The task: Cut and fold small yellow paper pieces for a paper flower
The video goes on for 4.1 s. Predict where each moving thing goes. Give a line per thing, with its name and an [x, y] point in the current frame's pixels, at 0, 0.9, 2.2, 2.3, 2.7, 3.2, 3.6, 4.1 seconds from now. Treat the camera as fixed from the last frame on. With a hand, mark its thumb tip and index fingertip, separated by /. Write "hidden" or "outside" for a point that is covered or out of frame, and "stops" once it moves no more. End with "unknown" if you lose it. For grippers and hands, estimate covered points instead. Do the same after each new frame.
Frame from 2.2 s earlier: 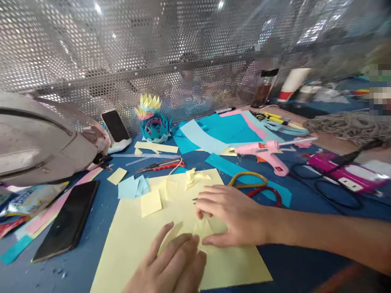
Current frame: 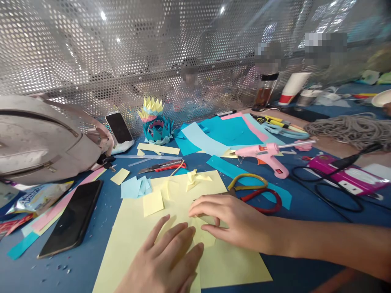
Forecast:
left hand: [194, 262]/[202, 247] [192, 260]/[198, 243] [199, 268]/[202, 240] [199, 268]/[202, 239] [200, 271]/[201, 239] [207, 272]/[200, 239] [207, 273]/[199, 238] [205, 269]/[199, 239]
right hand: [201, 225]/[189, 219] [201, 234]/[199, 239] [206, 233]/[199, 238] [205, 234]/[197, 237] [213, 227]/[221, 237] [198, 242]/[195, 218] [196, 243]/[194, 222] [199, 233]/[198, 228]

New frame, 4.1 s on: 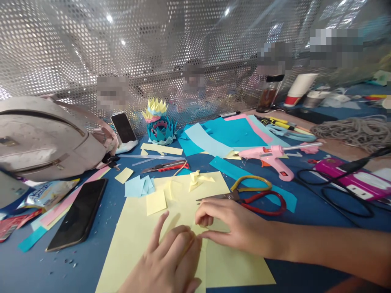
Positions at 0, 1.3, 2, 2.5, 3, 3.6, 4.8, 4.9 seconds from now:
left hand: [207, 269]/[202, 239] [195, 250]/[203, 241] [196, 251]/[202, 242] [193, 252]/[202, 239] [195, 253]/[203, 240] [188, 255]/[203, 241] [195, 258]/[205, 251] [193, 257]/[204, 253]
right hand: [201, 233]/[201, 228] [206, 228]/[202, 238] [205, 233]/[201, 232] [207, 233]/[205, 237] [218, 249]/[224, 245] [208, 235]/[206, 230] [207, 243]/[204, 238] [207, 242]/[205, 239]

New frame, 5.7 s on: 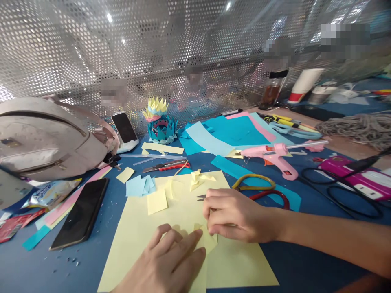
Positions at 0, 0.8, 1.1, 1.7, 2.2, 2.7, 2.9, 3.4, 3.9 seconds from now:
small folded yellow paper piece: [207, 241] [204, 254] [203, 254] [206, 263] [202, 263] [207, 249] [206, 249] [208, 249] [208, 246]
left hand: [192, 262]/[202, 250] [197, 272]/[203, 250] [196, 266]/[200, 256] [199, 279]/[206, 276] [213, 283]/[212, 280] [197, 261]/[199, 256] [198, 260]/[199, 258] [197, 263]/[202, 258] [192, 264]/[201, 249]
right hand: [209, 230]/[212, 235] [216, 258]/[211, 267] [217, 258]/[211, 270] [207, 270]/[201, 250] [197, 250]/[204, 247] [207, 228]/[211, 231] [207, 226]/[213, 231] [206, 225]/[207, 229] [203, 223]/[205, 227]

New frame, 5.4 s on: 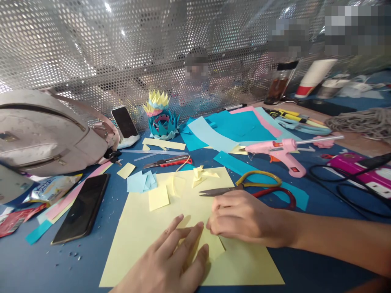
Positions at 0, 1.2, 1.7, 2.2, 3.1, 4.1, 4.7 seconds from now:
left hand: [197, 262]/[202, 249] [196, 261]/[202, 249] [200, 258]/[202, 251] [200, 256]/[203, 250] [204, 269]/[207, 258] [196, 267]/[204, 255] [197, 264]/[200, 251]
right hand: [216, 229]/[218, 235] [218, 230]/[221, 237] [217, 232]/[215, 234] [214, 233]/[214, 237] [207, 226]/[206, 225] [204, 224]/[211, 232] [218, 239]/[227, 240]

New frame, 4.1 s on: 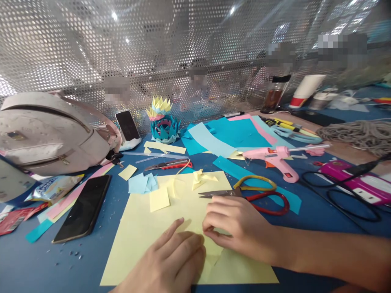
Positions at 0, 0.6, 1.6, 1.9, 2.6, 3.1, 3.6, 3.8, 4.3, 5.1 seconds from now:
left hand: [196, 264]/[203, 253] [197, 261]/[200, 250] [209, 290]/[212, 246] [208, 291]/[209, 245] [210, 287]/[209, 244] [211, 290]/[209, 244] outside/[208, 243] outside/[208, 244] [210, 292]/[208, 245] [208, 292]/[208, 246]
right hand: [204, 224]/[210, 232] [216, 238]/[225, 240] [210, 223]/[210, 222] [213, 222]/[215, 225] [212, 227]/[219, 231] [218, 220]/[227, 227] [213, 222]/[218, 227] [211, 226]/[223, 233] [220, 236]/[237, 239] [213, 222]/[215, 227]

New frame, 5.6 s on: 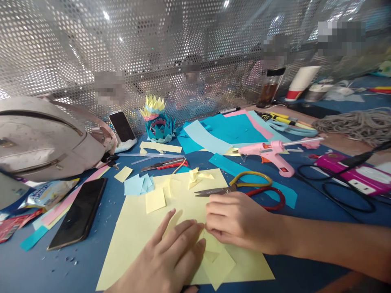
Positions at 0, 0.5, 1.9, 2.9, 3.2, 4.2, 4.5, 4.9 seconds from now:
small folded yellow paper piece: [213, 250] [214, 247] [212, 248] [207, 247] [207, 245] [207, 243] stops
left hand: [204, 289]/[203, 243] [205, 288]/[205, 245] [203, 284]/[203, 246] [203, 274]/[210, 252] outside/[213, 249] outside/[212, 248] [201, 262]/[213, 246] [208, 287]/[211, 246]
right hand: [206, 224]/[217, 229] [221, 229]/[235, 234] [216, 226]/[210, 238] [206, 242]/[211, 244] [206, 239]/[209, 242] [213, 242]/[210, 237] [226, 252]/[215, 245] [214, 236]/[210, 230]

